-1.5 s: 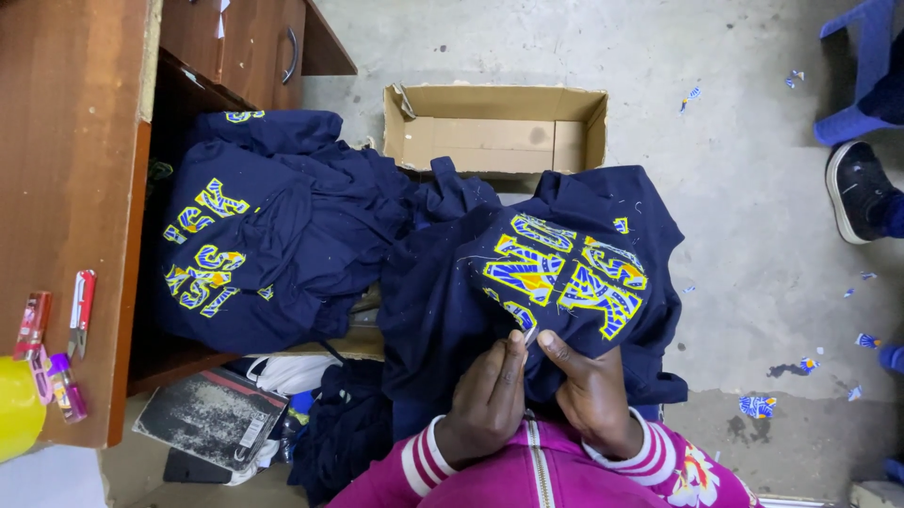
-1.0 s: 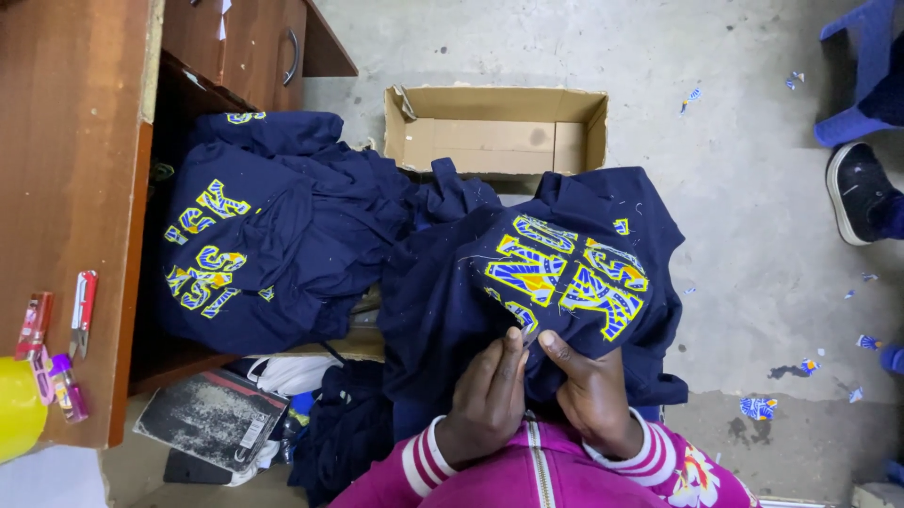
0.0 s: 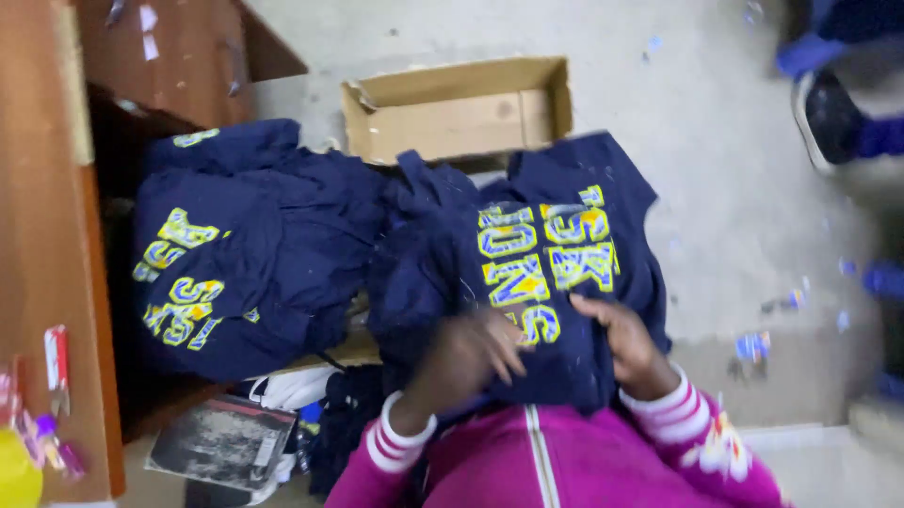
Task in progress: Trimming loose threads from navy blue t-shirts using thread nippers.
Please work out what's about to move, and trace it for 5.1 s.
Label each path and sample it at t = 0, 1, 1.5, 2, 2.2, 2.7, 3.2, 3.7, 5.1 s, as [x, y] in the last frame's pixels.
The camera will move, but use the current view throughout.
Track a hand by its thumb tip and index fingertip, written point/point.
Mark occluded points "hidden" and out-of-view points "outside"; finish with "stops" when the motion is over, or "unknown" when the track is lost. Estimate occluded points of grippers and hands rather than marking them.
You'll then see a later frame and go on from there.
navy t-shirt with yellow and blue lettering: [523, 271] [524, 281] [523, 287] stops
small metal thread nippers: hidden [533, 347] [538, 356] [535, 356] [537, 353] [538, 361] [538, 369] stops
left hand: [472, 348]/[506, 324] [538, 365]/[522, 318] [537, 375]/[523, 345] [536, 374]/[523, 346] [537, 373]/[526, 342] [514, 357]/[512, 337] [501, 344]/[507, 322] [528, 378]/[533, 357] [527, 380]/[534, 362]
right hand: [591, 353]/[577, 315] [597, 328]/[591, 307] [613, 345]/[599, 316] [609, 344]/[599, 318] [593, 333]/[594, 303] [559, 354]/[540, 306] [528, 406]/[528, 345] [593, 369]/[583, 350] [589, 379]/[583, 362]

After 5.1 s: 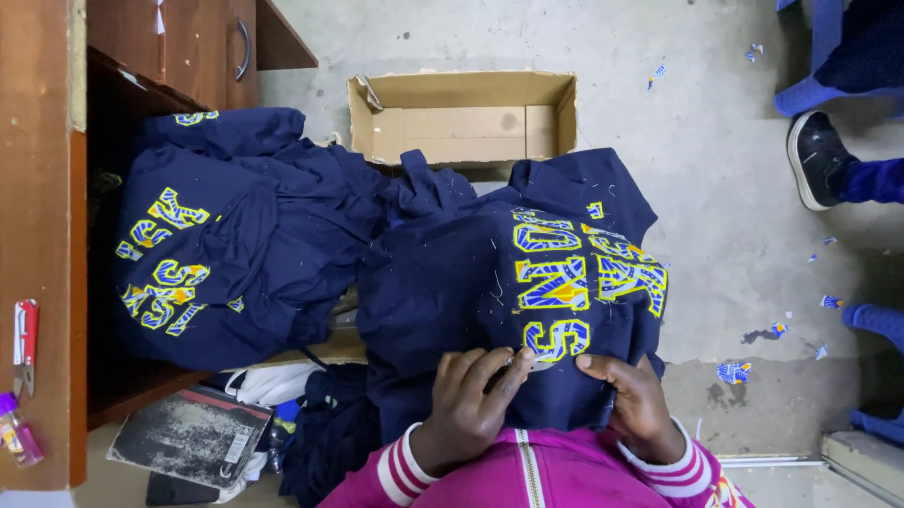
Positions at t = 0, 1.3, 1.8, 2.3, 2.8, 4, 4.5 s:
navy t-shirt with yellow and blue lettering: [517, 282] [516, 286] [516, 285] [516, 284] [517, 282] [528, 267] [529, 272]
small metal thread nippers: [534, 365] [524, 374] [529, 362] [529, 359] [532, 422] [542, 311] [543, 317]
left hand: [521, 372]/[529, 354] [503, 379]/[516, 358] [519, 375]/[524, 356] [514, 367]/[523, 349] [557, 450]/[566, 447] [538, 327]/[537, 284] [532, 330]/[535, 303]
right hand: [583, 370]/[576, 353] [596, 368]/[583, 352] [582, 384]/[579, 369] [576, 368]/[569, 339] [532, 401]/[517, 352] [577, 314]/[567, 277] [575, 320]/[566, 286]

